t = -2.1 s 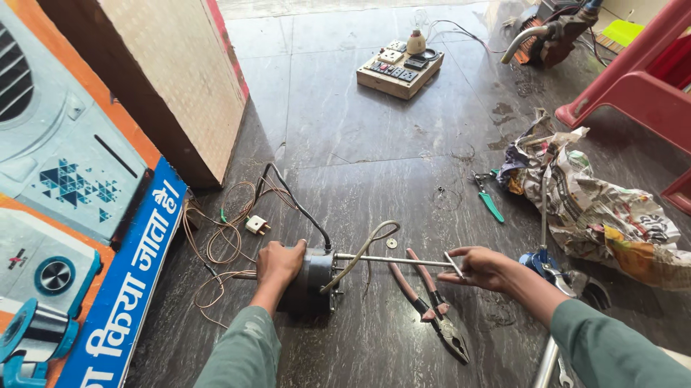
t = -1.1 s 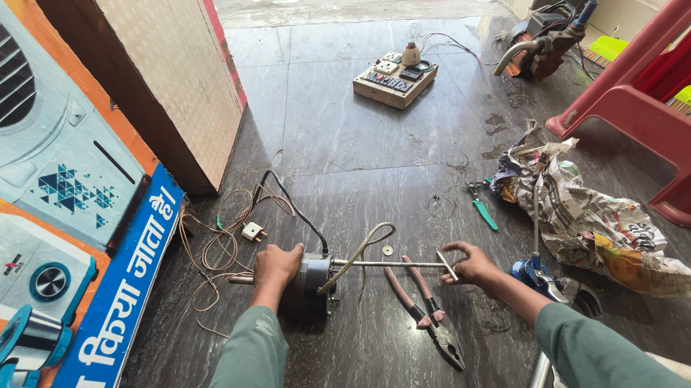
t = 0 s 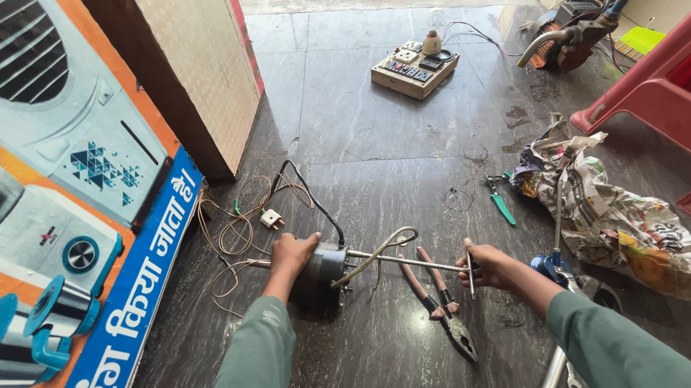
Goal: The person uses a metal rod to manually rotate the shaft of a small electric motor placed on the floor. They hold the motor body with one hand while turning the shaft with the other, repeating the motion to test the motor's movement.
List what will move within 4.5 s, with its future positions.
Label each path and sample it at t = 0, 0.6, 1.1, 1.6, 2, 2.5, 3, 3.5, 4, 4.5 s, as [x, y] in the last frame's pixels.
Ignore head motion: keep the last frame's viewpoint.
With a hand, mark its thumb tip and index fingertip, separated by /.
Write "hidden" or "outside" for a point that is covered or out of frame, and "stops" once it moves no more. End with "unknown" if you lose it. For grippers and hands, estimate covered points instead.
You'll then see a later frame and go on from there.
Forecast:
black electric motor with wires: [320, 276] [322, 269] [324, 270] [330, 267] stops
metal T-handle rod wrench: [411, 262] [409, 249] [412, 252] [413, 249] [413, 246] [419, 252] [414, 259] [414, 255] [415, 258] [417, 260]
left hand: [322, 231]/[297, 244] [322, 228]/[295, 238] [323, 228]/[301, 238] [326, 228]/[304, 233] stops
right hand: [466, 238]/[458, 264] [462, 259]/[458, 233] [461, 230]/[460, 258] [475, 262]/[461, 247] [465, 246]/[459, 232] [471, 244]/[469, 252] [473, 272]/[464, 259] [471, 267]/[463, 252] [474, 255]/[472, 246] [470, 258]/[473, 276]

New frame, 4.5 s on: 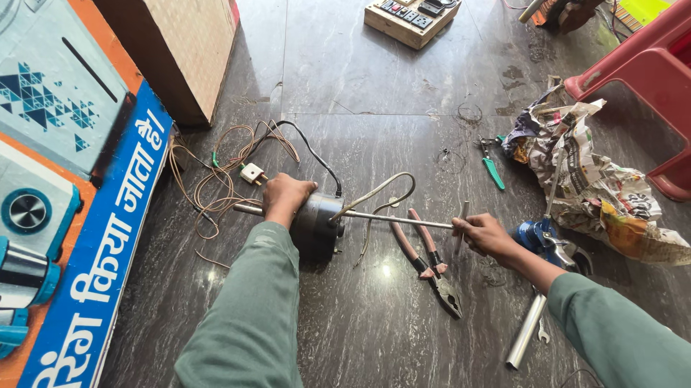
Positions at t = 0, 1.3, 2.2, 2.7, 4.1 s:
right hand: [454, 220]/[454, 237] [458, 246]/[449, 245] [454, 252]/[445, 224] [454, 251]/[444, 231] [444, 228]/[442, 243]

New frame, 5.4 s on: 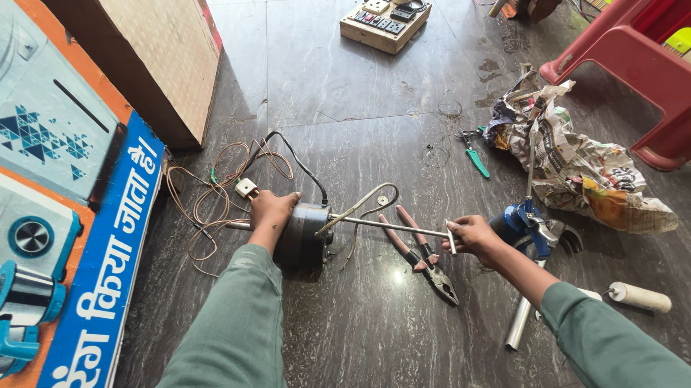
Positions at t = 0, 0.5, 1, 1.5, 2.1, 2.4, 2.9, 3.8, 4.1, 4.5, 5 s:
left hand: [300, 193]/[278, 203] [301, 193]/[278, 203] [300, 193]/[278, 204] [300, 193]/[278, 204] [302, 191]/[277, 201] [302, 192]/[277, 201] [296, 191]/[293, 200] [338, 206]/[305, 206] [338, 208]/[307, 208] [334, 213]/[303, 214] [333, 214]/[302, 216]
right hand: [447, 220]/[446, 224] [444, 231]/[440, 241] [450, 229]/[445, 215] [442, 237]/[439, 226] [438, 219]/[438, 230] [435, 217]/[432, 227] [445, 232]/[441, 220] [428, 221]/[441, 240] [430, 234]/[438, 244] [440, 204]/[433, 224] [440, 208]/[427, 235]

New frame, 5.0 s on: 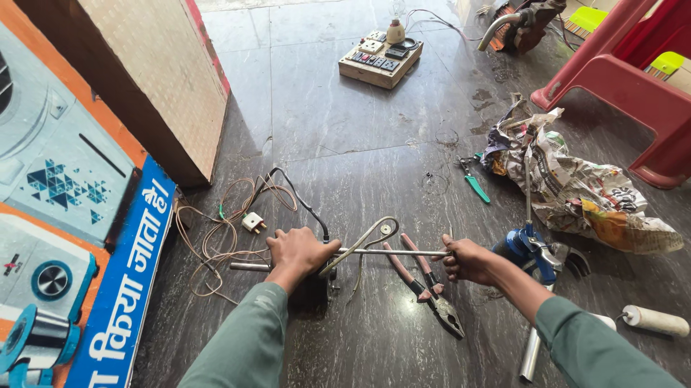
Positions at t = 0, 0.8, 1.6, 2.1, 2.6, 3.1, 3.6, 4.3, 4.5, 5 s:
black electric motor with wires: [306, 276] [301, 278] [295, 272] [290, 267] [291, 270] [290, 255] [293, 249] [297, 255] [291, 259] [293, 265]
metal T-handle rod wrench: [393, 252] [394, 256] [389, 247] [378, 227] [377, 237] [387, 241] [391, 233] [376, 241] [382, 245] [378, 254]
left hand: [338, 244]/[308, 248] [331, 237]/[320, 245] [321, 227]/[313, 241] [311, 222]/[304, 236] [316, 228]/[309, 239] [321, 222]/[313, 225] [334, 227]/[301, 215] [324, 238]/[280, 215] [321, 251]/[288, 221] [317, 267]/[276, 223]
right hand: [444, 234]/[432, 261] [455, 263]/[434, 230] [434, 268]/[435, 229] [416, 234]/[420, 197] [420, 223]/[434, 238] [432, 230]/[433, 251] [439, 219]/[431, 229] [410, 262]/[404, 252] [425, 262]/[418, 252] [435, 272]/[433, 266]

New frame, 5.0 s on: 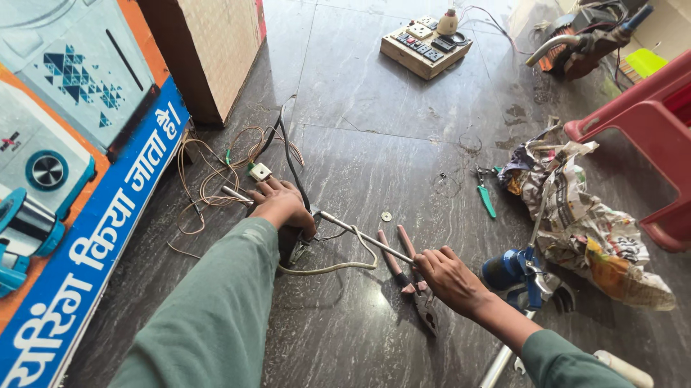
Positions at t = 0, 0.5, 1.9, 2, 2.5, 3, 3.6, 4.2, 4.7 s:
metal T-handle rod wrench: [371, 239] [370, 242] [375, 240] [377, 241] [371, 249] [374, 247] [373, 244] [373, 247] [384, 230]
left hand: [309, 236]/[279, 182] [318, 228]/[272, 165] [324, 221]/[293, 191] [328, 219]/[300, 194] [307, 237]/[286, 200] [316, 225]/[294, 194] [317, 222]/[303, 201] [306, 233]/[293, 211] [326, 204]/[307, 188]
right hand: [422, 271]/[422, 265] [420, 271]/[418, 259] [416, 266]/[423, 271] [416, 262]/[427, 278] [418, 259]/[421, 281] [415, 263]/[413, 277] [414, 260]/[426, 276] [422, 261]/[425, 270] [434, 259]/[438, 240]

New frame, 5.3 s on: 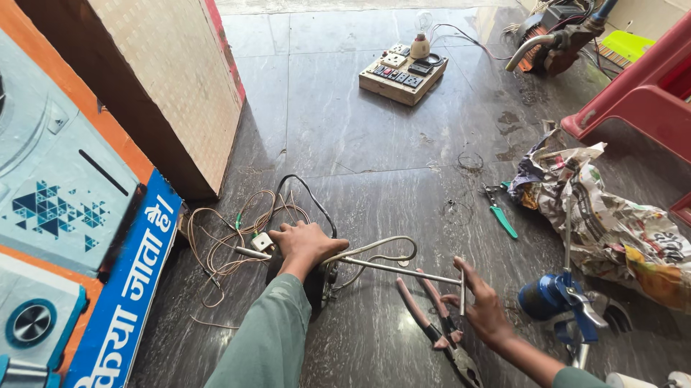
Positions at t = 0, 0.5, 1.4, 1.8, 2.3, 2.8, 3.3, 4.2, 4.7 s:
black electric motor with wires: [300, 275] [303, 272] [300, 278] [291, 288] [278, 322] [281, 321] [307, 271] [334, 240] [337, 238]
metal T-handle rod wrench: [401, 271] [391, 273] [392, 276] [383, 292] [374, 304] [374, 302] [390, 262] [417, 249] [419, 246]
left hand: [345, 247]/[314, 240] [349, 246]/[315, 243] [343, 252]/[320, 247] [328, 249]/[311, 246] [312, 247]/[307, 256] [287, 362]/[308, 270] [316, 311]/[327, 234] [336, 280]/[355, 211] [339, 279]/[353, 209]
right hand: [443, 298]/[455, 257] [440, 284]/[435, 279] [440, 288]/[444, 294] [426, 298]/[444, 315] [424, 301]/[436, 314] [420, 299]/[422, 306] [435, 260]/[448, 273] [462, 249]/[474, 268] [462, 242]/[468, 260]

